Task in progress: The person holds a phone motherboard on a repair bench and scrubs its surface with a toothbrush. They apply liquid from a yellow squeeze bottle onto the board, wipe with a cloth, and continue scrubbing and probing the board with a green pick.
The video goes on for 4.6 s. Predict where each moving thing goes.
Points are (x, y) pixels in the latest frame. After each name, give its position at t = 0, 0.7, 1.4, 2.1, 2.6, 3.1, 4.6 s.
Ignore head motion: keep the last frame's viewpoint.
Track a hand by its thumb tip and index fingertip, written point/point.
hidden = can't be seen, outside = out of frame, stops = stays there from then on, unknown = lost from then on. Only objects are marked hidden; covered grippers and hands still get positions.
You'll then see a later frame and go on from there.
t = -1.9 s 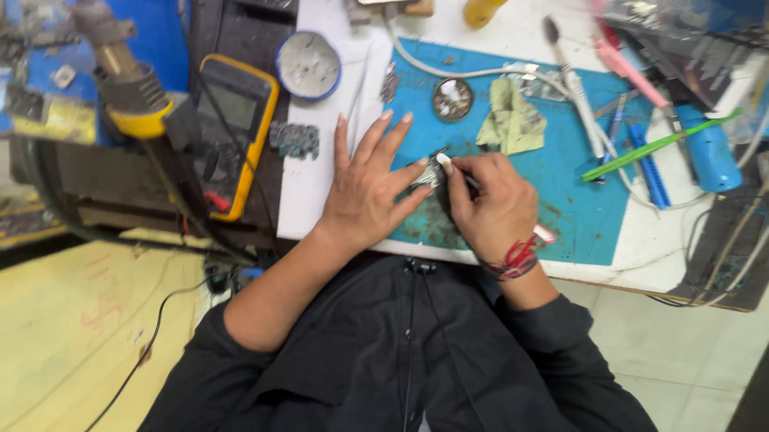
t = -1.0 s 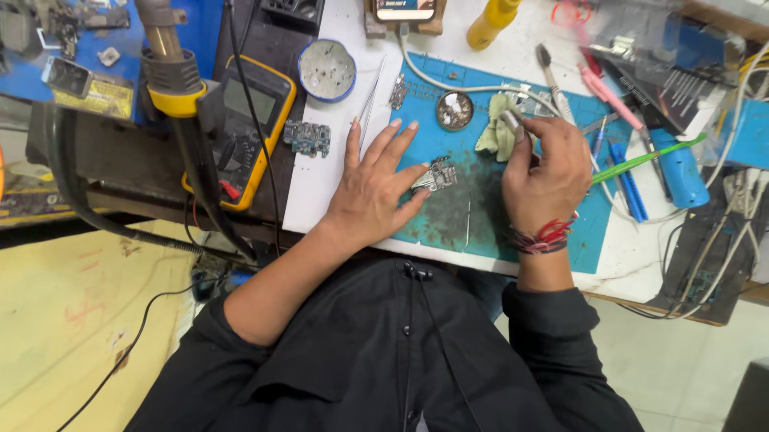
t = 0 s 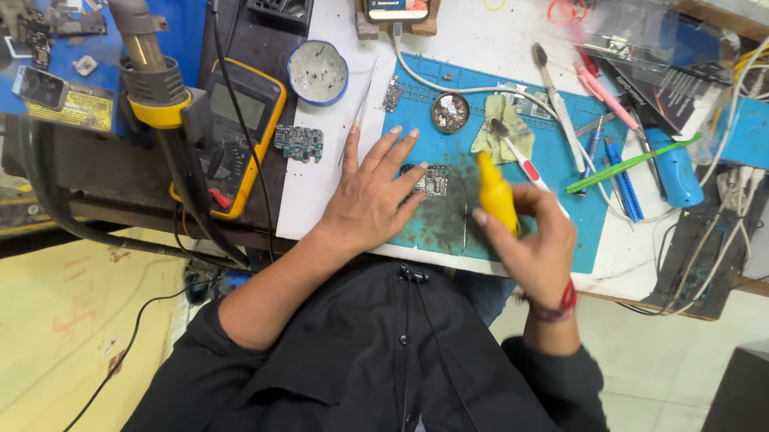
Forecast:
yellow squeeze bottle: (496, 199) (489, 222) (485, 222) (489, 230) (493, 230) (491, 236) (505, 38)
left hand: (422, 197)/(422, 169) (423, 198)/(423, 173) (422, 198)/(426, 171) (418, 200)/(430, 185) (422, 197)/(430, 175) (423, 197)/(431, 176) (421, 194)/(419, 153)
right hand: (478, 212)/(510, 187) (479, 231)/(501, 209) (476, 232)/(496, 210) (480, 240)/(498, 217) (482, 242)/(503, 218) (484, 246)/(503, 220) (509, 118)/(525, 107)

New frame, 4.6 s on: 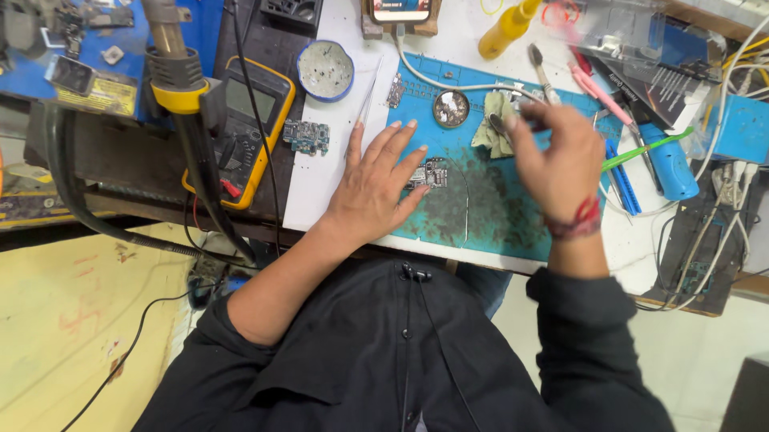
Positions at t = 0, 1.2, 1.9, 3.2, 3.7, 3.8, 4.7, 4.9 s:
white and red toothbrush: (524, 158) (482, 189) (498, 193) (498, 197) (497, 198) (504, 194) (497, 179) (477, 180)
left hand: (424, 191)/(422, 151) (423, 195)/(420, 170) (416, 190)/(428, 160) (422, 190)/(428, 168) (431, 207)/(415, 140) (429, 204)/(420, 145) (432, 206)/(430, 153) (429, 207)/(428, 152)
right hand: (508, 116)/(523, 106) (466, 190)/(467, 178) (490, 192)/(485, 179) (469, 185)/(468, 171) (468, 187)/(466, 176) (470, 186)/(467, 176) (456, 190)/(444, 180) (445, 195)/(433, 184)

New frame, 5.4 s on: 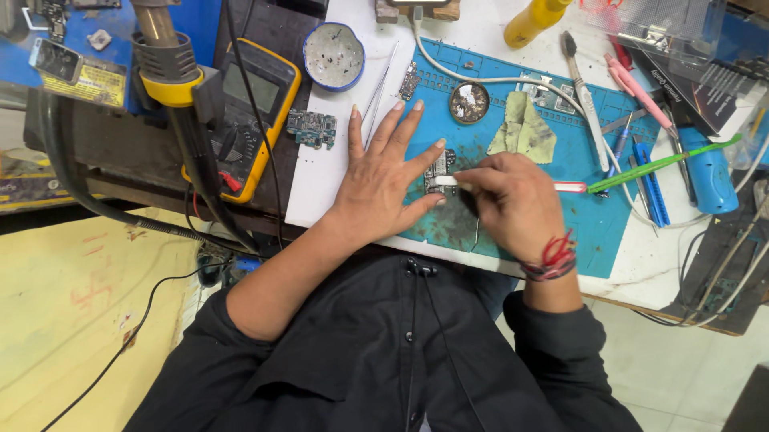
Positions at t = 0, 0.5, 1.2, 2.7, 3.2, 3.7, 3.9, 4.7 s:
white and red toothbrush: (509, 184) (486, 185) (485, 186) (487, 186) (505, 188) (514, 185) (501, 182) (511, 194)

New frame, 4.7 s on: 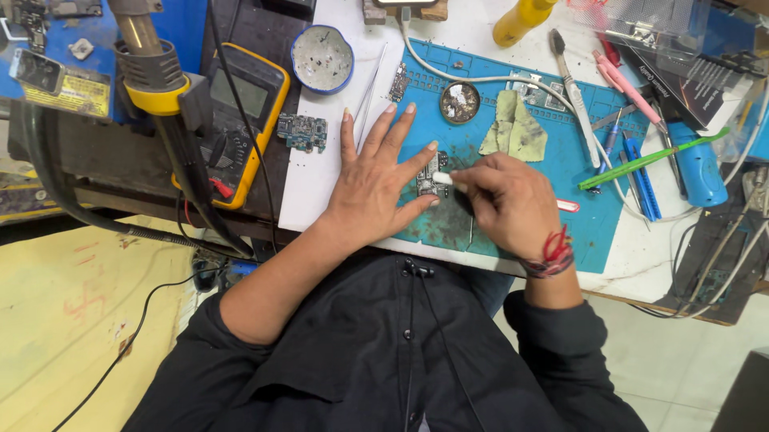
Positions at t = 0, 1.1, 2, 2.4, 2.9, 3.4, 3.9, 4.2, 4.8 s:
white and red toothbrush: (505, 192) (511, 190) (497, 187) (479, 189) (504, 191) (503, 190) (487, 188) (512, 188) (479, 190)
right hand: (469, 188)/(458, 179) (467, 191)/(454, 184) (463, 193)/(449, 181) (451, 190)/(437, 180) (468, 195)/(454, 182) (464, 194)/(449, 181) (452, 193)/(441, 183) (471, 191)/(457, 180) (448, 191)/(435, 180)

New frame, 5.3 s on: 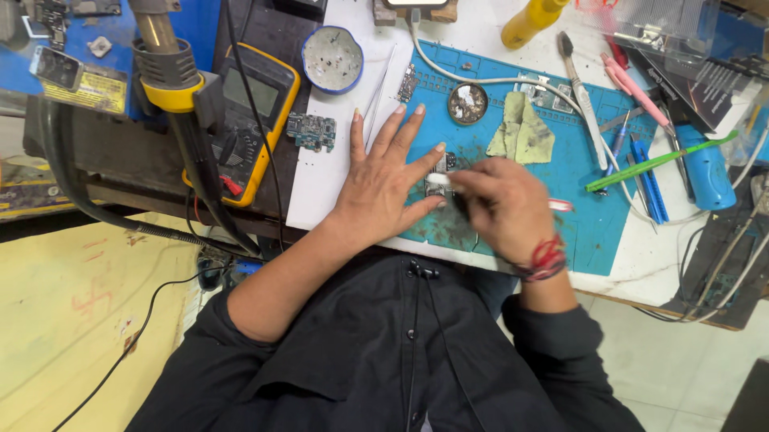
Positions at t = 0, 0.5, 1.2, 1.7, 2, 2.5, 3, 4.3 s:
white and red toothbrush: (500, 192) (517, 182) (488, 187) (498, 189) (499, 190) (493, 191) (518, 188) (509, 190)
right hand: (465, 192)/(451, 179) (484, 185)/(463, 170) (453, 193)/(439, 178) (464, 192)/(447, 178) (465, 190)/(451, 175) (463, 195)/(447, 181) (478, 186)/(467, 172) (475, 187)/(462, 173)

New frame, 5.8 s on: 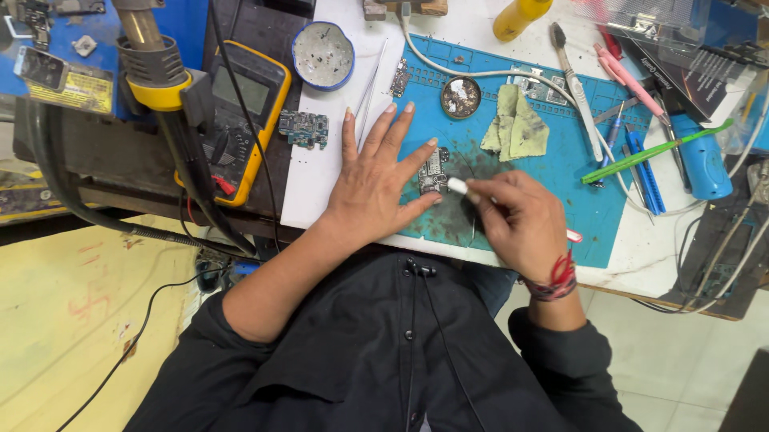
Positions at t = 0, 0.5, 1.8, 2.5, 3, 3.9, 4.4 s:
white and red toothbrush: (514, 211) (499, 220) (504, 192) (502, 175) (511, 181) (509, 184) (499, 186)
right hand: (477, 197)/(473, 186) (457, 198)/(456, 190) (456, 188)/(447, 179) (459, 186)/(446, 178) (472, 188)/(456, 177) (470, 190)/(455, 177) (460, 191)/(446, 181)

